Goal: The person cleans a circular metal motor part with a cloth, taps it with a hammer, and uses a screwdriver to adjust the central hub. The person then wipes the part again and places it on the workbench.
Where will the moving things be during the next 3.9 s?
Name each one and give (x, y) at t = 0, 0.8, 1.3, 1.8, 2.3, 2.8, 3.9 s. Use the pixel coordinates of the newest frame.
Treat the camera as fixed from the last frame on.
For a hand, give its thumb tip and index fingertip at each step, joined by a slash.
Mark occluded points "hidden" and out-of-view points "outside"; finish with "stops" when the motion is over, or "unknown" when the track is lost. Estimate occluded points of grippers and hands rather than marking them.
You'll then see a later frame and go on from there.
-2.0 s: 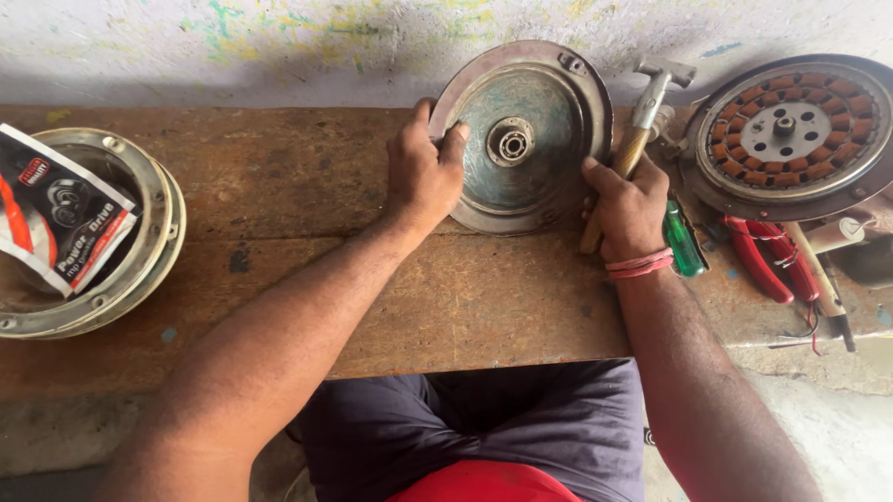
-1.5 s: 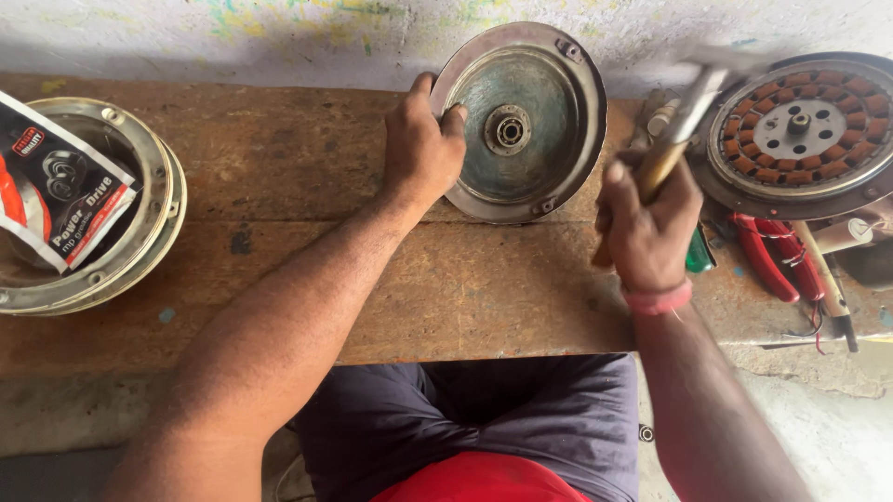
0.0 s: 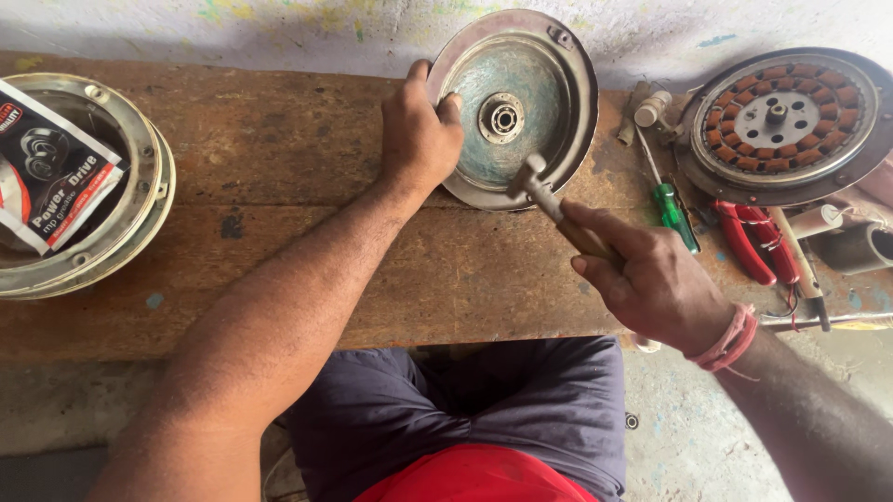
round maroon metal motor cover: (511, 112) (510, 110) (510, 110) (509, 113) (497, 119) (490, 110) (528, 88)
hammer with wooden handle: (589, 244) (597, 233) (572, 249) (579, 253) (613, 261) (619, 236) (650, 248)
left hand: (457, 95)/(443, 70) (458, 95)/(444, 70) (454, 99)/(440, 75) (457, 98)/(430, 64) (441, 102)/(407, 70) (411, 107)/(423, 90) (505, 125)/(471, 101)
right hand: (577, 266)/(569, 210) (582, 253)/(584, 190) (567, 260)/(557, 206) (567, 270)/(560, 215) (605, 280)/(610, 223) (613, 258)/(615, 209) (579, 115)/(645, 44)

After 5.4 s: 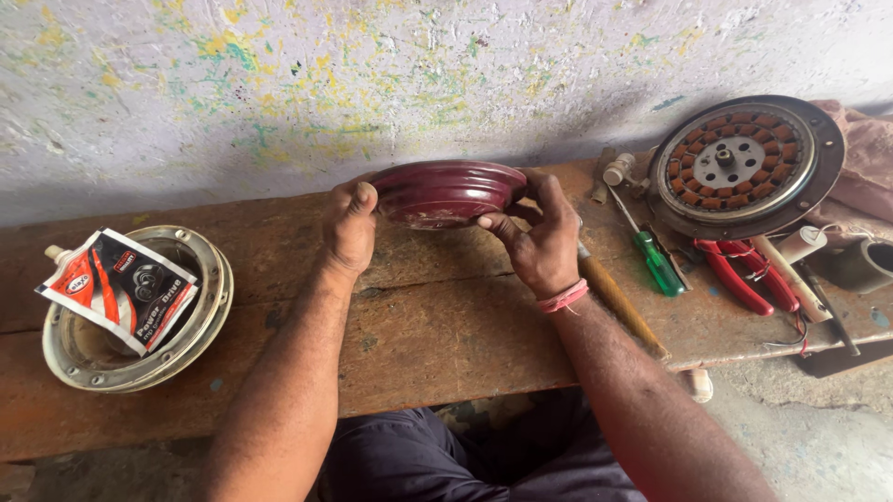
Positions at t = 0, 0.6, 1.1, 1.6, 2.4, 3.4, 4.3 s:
round maroon metal motor cover: (446, 194) (453, 188) (479, 223) (480, 219) (483, 221) (481, 223) (476, 225)
hammer with wooden handle: (611, 294) (611, 294) (588, 282) (560, 314) (534, 328) (541, 321) (610, 294)
left hand: (367, 194)/(399, 179) (398, 188)/(418, 180) (434, 204)/(432, 194) (431, 211)/(426, 200) (433, 215)/(406, 192) (431, 213)/(403, 191) (430, 210)/(426, 197)
right hand: (478, 218)/(512, 177) (494, 227)/(503, 212) (577, 295)/(599, 256) (572, 331)/(563, 293) (541, 331)/(527, 301) (539, 325)/(529, 303) (612, 306)/(611, 282)

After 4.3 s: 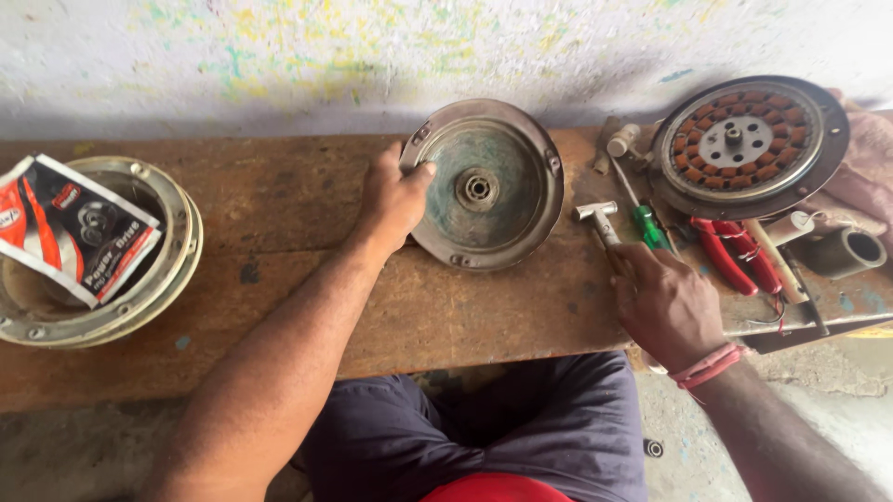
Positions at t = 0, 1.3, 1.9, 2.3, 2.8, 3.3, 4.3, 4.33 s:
round maroon metal motor cover: (481, 184) (489, 162) (477, 169) stops
hammer with wooden handle: (618, 265) (641, 274) (638, 262) (577, 280) (561, 270) (566, 277) stops
left hand: (434, 164)/(430, 150) (439, 162)/(433, 125) (421, 155)/(411, 114) stops
right hand: (618, 277)/(620, 253) (541, 232)/(542, 213) (631, 277)/(636, 244) (576, 305)/(565, 253) (554, 282)/(543, 239) (552, 296)/(539, 259) (568, 298)/(550, 245) (567, 298)/(548, 246)

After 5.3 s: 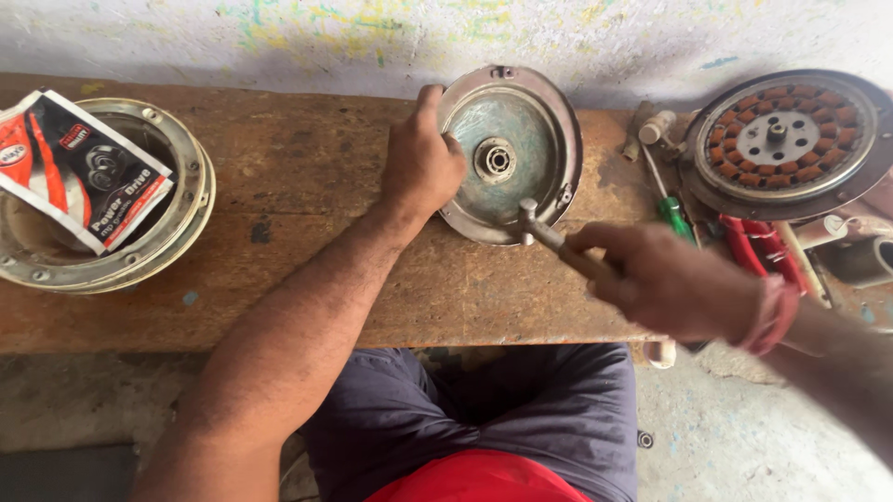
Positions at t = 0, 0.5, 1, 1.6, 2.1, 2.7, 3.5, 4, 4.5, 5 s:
round maroon metal motor cover: (505, 155) (507, 156) (507, 160) (499, 163) (509, 169) (537, 133) (551, 123) (496, 177) (488, 198) (499, 194)
hammer with wooden handle: (589, 268) (592, 269) (604, 255) (642, 261) (640, 233) (654, 260) stops
pink cloth rag: (879, 204) (879, 204) (879, 204) (879, 204) (879, 204) (879, 204) (879, 204) (879, 204) (879, 204) outside
left hand: (452, 139)/(441, 86) (453, 138)/(445, 89) (454, 137)/(443, 88) (443, 151)/(429, 105) (485, 133)/(479, 99) (518, 163)/(528, 141) (520, 127)/(530, 101) (436, 141)/(427, 141) (460, 174)/(415, 168) (444, 146)/(420, 144)
right hand: (581, 274)/(569, 253) (584, 283)/(567, 252) (594, 274)/(573, 232) (634, 276)/(633, 226) (617, 247)/(624, 203) (574, 213)/(597, 165) (565, 175)/(622, 94) (562, 176)/(585, 147) (821, 179)/(858, 152) (858, 104)/(845, 103)

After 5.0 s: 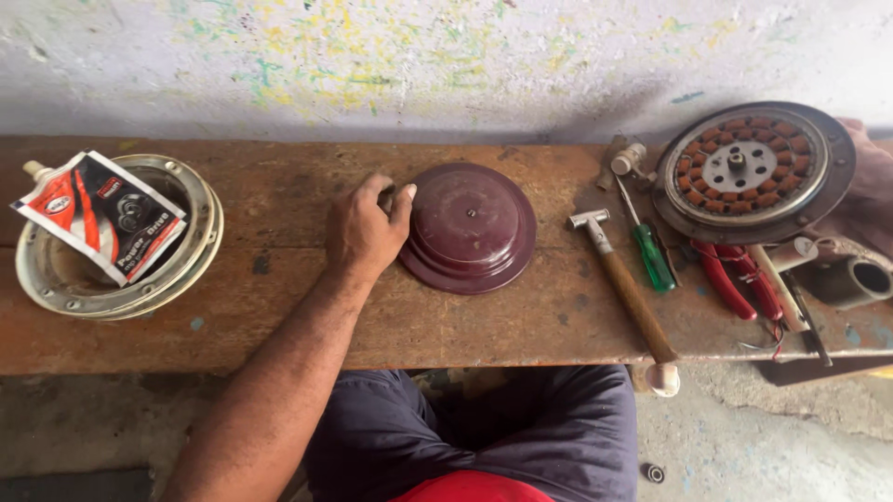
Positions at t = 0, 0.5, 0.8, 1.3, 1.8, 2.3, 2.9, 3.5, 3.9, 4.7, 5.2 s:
round maroon metal motor cover: (466, 227) (466, 227) (466, 227) (476, 195) (424, 220) (413, 253) stops
pink cloth rag: (865, 188) (807, 224) (745, 261) (493, 276) (494, 247) (535, 262) (446, 307) (406, 269) (454, 309) (455, 318) (348, 402)
left hand: (410, 187)/(390, 186) (395, 182)/(387, 185) (467, 256)/(418, 170) (460, 270)/(442, 188) (459, 271)/(417, 177) (455, 268)/(418, 191) (304, 229)/(292, 198) (284, 142)/(283, 162) (326, 174)/(261, 91) (268, 305)/(326, 237) (283, 343)/(337, 323)
right hand: (798, 135)/(791, 135) (803, 195)/(752, 190) (741, 221)/(655, 206) (461, 270)/(448, 222) (466, 196)/(458, 169) (575, 238)/(563, 228) (563, 271)/(559, 272) (448, 386)/(462, 307) (573, 278)/(525, 279) (564, 250)/(563, 194) (513, 229)/(489, 202)

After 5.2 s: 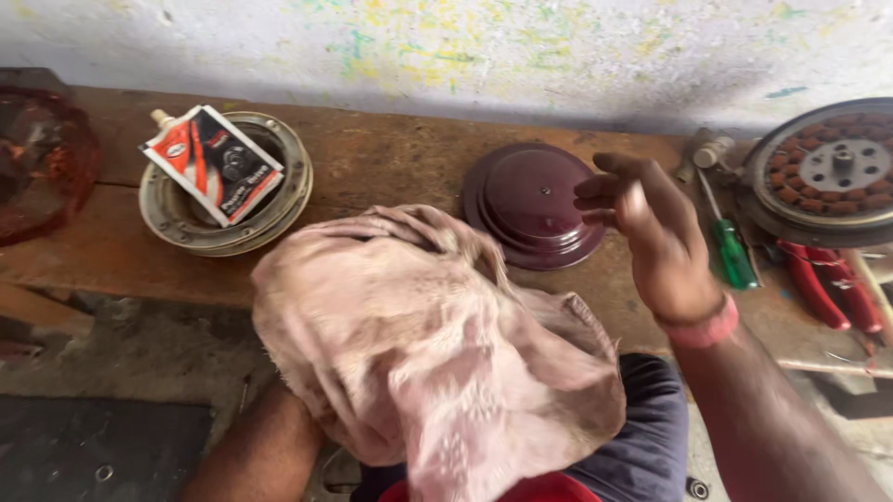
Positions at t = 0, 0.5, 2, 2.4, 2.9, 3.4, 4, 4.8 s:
round maroon metal motor cover: (536, 204) (536, 204) (536, 204) (536, 204) (536, 204) (536, 204) (536, 204) (501, 171)
pink cloth rag: (433, 349) (412, 320) (480, 287) (448, 293) (438, 305) (525, 277) (424, 288) (405, 250)
left hand: (381, 282)/(428, 273) (346, 283)/(383, 275) (413, 196)/(367, 129) (486, 301)/(484, 282) (476, 254)/(469, 253) (456, 268)/(463, 260) (386, 270)/(433, 208) (505, 276)/(504, 196)
right hand: (621, 191)/(589, 167) (633, 243)/(611, 224) (607, 243)/(583, 247) (580, 285)/(559, 248) (533, 285)/(526, 251) (690, 166)/(669, 130) (511, 278)/(509, 215) (530, 153)/(526, 138)

